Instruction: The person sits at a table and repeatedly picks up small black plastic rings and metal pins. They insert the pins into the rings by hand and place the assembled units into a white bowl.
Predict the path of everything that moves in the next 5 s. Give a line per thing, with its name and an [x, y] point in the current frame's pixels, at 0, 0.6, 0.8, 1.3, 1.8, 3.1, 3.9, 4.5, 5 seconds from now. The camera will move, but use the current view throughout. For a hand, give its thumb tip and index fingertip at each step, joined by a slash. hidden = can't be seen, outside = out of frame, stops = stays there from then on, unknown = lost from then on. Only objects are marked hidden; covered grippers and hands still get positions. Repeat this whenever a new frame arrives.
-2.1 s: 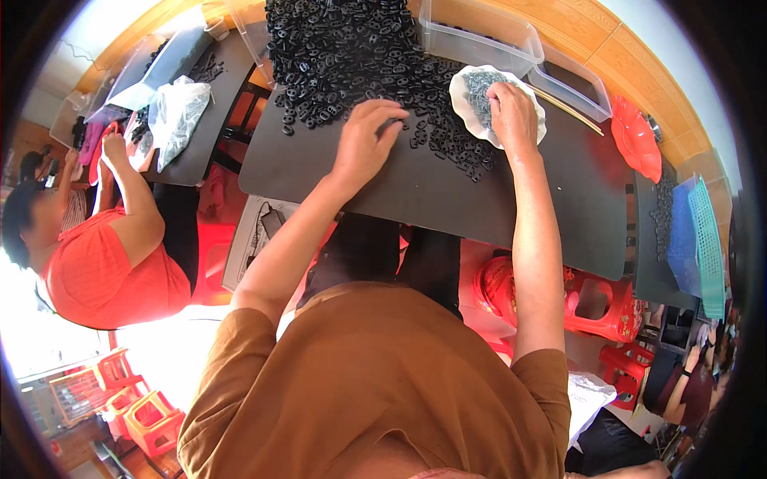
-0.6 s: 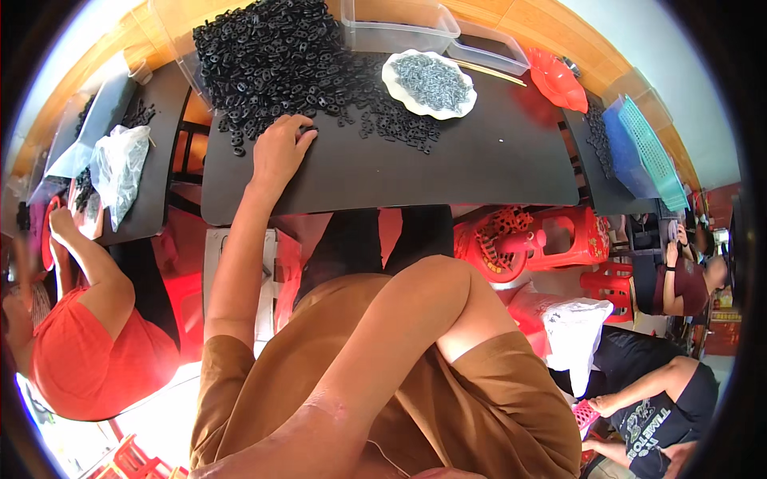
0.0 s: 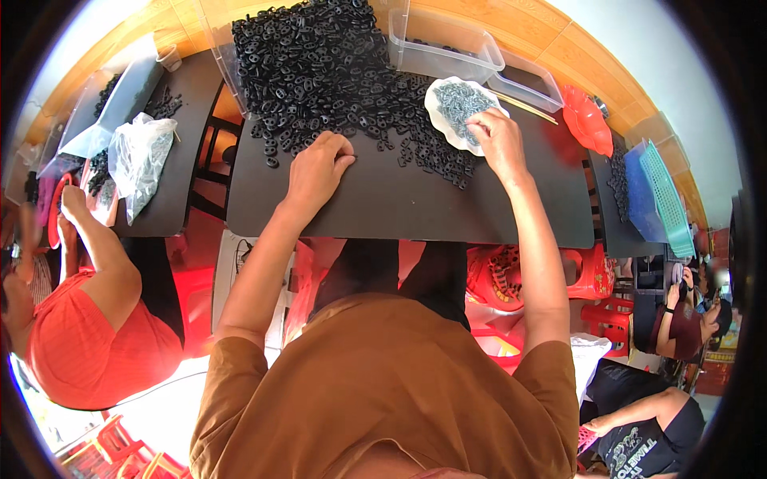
small metal pin: hidden hidden [462, 111] [408, 120] hidden [402, 121] hidden hidden [400, 114]
left hand: [351, 157]/[345, 153] [350, 164]/[345, 160] [372, 155]/[369, 152] [401, 127]/[403, 117] [398, 128]/[400, 116] [396, 124]/[396, 117] [397, 127]/[395, 123] [397, 126]/[395, 123] [391, 118]/[390, 115]
right hand: [470, 127]/[471, 122] [463, 119]/[464, 115] [463, 111]/[461, 109] [413, 122]/[413, 120] [402, 119]/[402, 119] [406, 121]/[408, 117] [406, 123]/[405, 119] [404, 117]/[408, 122] [402, 112]/[404, 114]

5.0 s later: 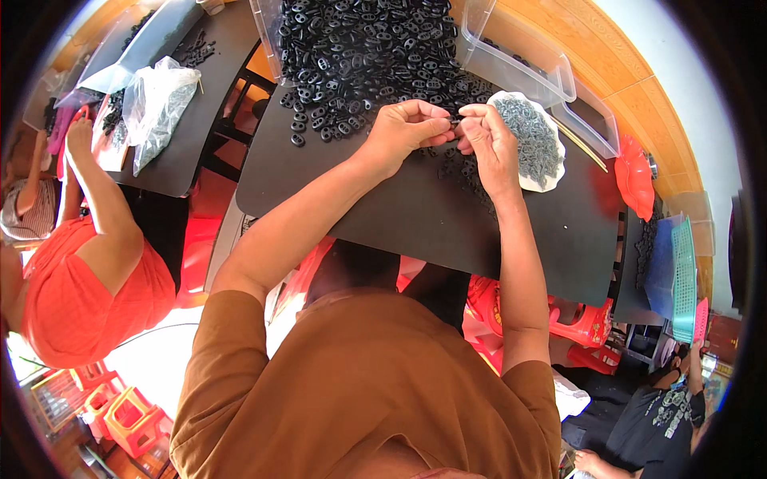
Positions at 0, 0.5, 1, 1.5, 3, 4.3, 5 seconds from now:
black plastic ring: [454, 121] [445, 131] [409, 174] [415, 163] [409, 159] [412, 163] [413, 165]
black plastic ring: hidden hidden hidden [402, 137] [409, 149] [412, 163] [413, 165]
left hand: [445, 122]/[444, 118] [436, 134]/[437, 125] [351, 129]/[355, 110] [392, 141]/[389, 134] [403, 151]/[407, 143] [403, 165]/[404, 156] [400, 166]/[404, 157]
right hand: [459, 121]/[460, 122] [446, 138]/[449, 136] [415, 176]/[420, 176] [417, 168]/[424, 167] [413, 168]/[419, 158] [415, 169]/[417, 157] [420, 166]/[419, 159]

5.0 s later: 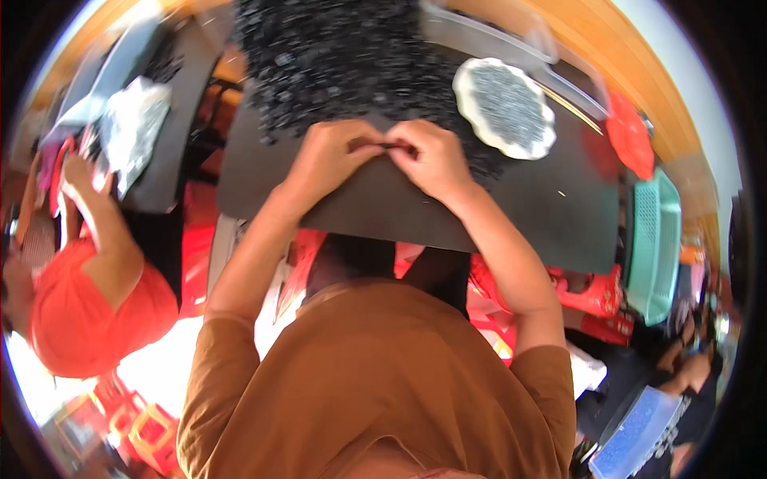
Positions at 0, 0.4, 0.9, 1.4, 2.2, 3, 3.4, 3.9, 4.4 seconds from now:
right hand: [395, 146]/[392, 138] [382, 148]/[384, 141] [378, 146]/[380, 137] [391, 147]/[395, 133] [393, 145]/[391, 141] [390, 149]/[395, 146] [391, 149]/[398, 147] [391, 150]/[395, 147] [457, 44]/[455, 39]

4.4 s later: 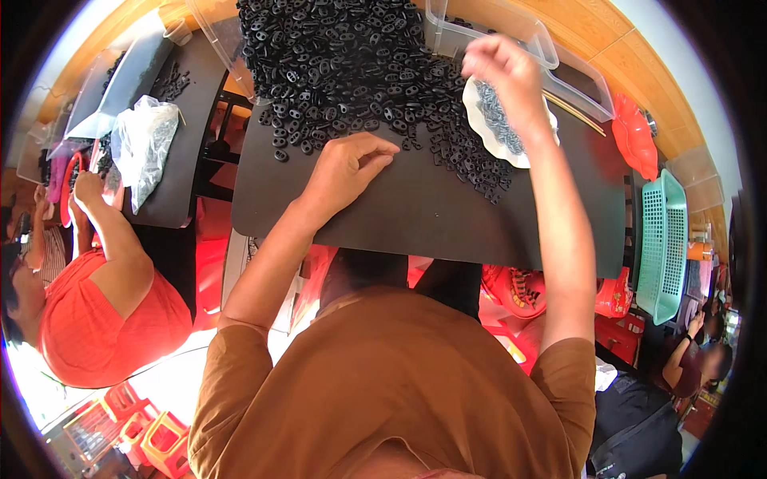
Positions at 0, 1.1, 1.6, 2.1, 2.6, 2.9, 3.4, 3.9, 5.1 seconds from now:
black plastic ring: hidden hidden hidden [419, 122] [419, 127] [418, 125] [421, 129] [421, 128] [413, 140]
small metal pin: hidden hidden [441, 123] [420, 122] [421, 125] [421, 124] [422, 128] [422, 127] hidden
left hand: [387, 159]/[392, 150] [409, 150]/[412, 139] [403, 142]/[411, 132] [411, 124]/[413, 113] [414, 132]/[417, 120] [413, 130]/[416, 115] [414, 129]/[414, 122] [413, 136]/[412, 124] [407, 142]/[406, 133]
right hand: [467, 58]/[465, 53] [493, 111]/[498, 110] [446, 128]/[449, 119] [421, 130]/[420, 123] [423, 132]/[422, 134] [424, 128]/[422, 132] [434, 122]/[431, 119] [429, 128]/[430, 125] [423, 139]/[422, 134]

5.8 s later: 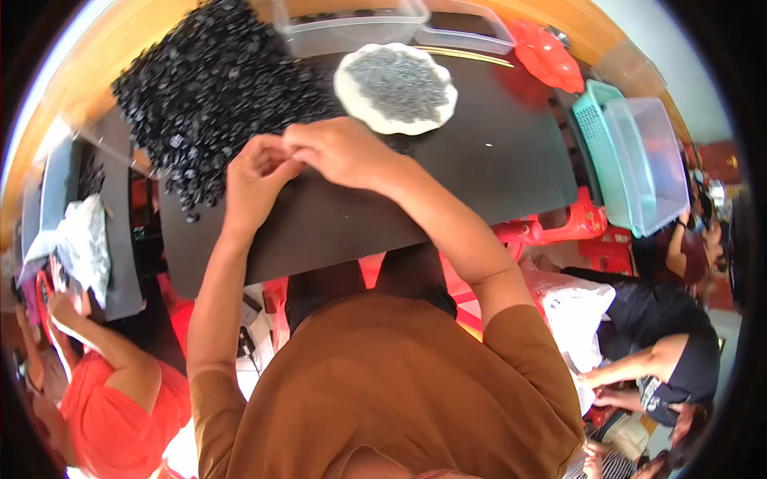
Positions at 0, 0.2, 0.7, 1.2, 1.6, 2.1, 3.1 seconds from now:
black plastic ring: [299, 148] [300, 147] [303, 148] [302, 145] [302, 147] [308, 156] [293, 170]
left hand: [295, 161]/[288, 149] [297, 153]/[289, 139] [300, 152]/[291, 143] [298, 150]/[288, 144] [300, 153]/[292, 147] [300, 165]/[299, 154] [267, 175]/[261, 161]
right hand: [297, 158]/[300, 149] [307, 151]/[304, 144] [308, 144]/[312, 144] [309, 140]/[308, 138] [306, 145]/[312, 144] [308, 160]/[312, 153] [295, 174]/[291, 168]

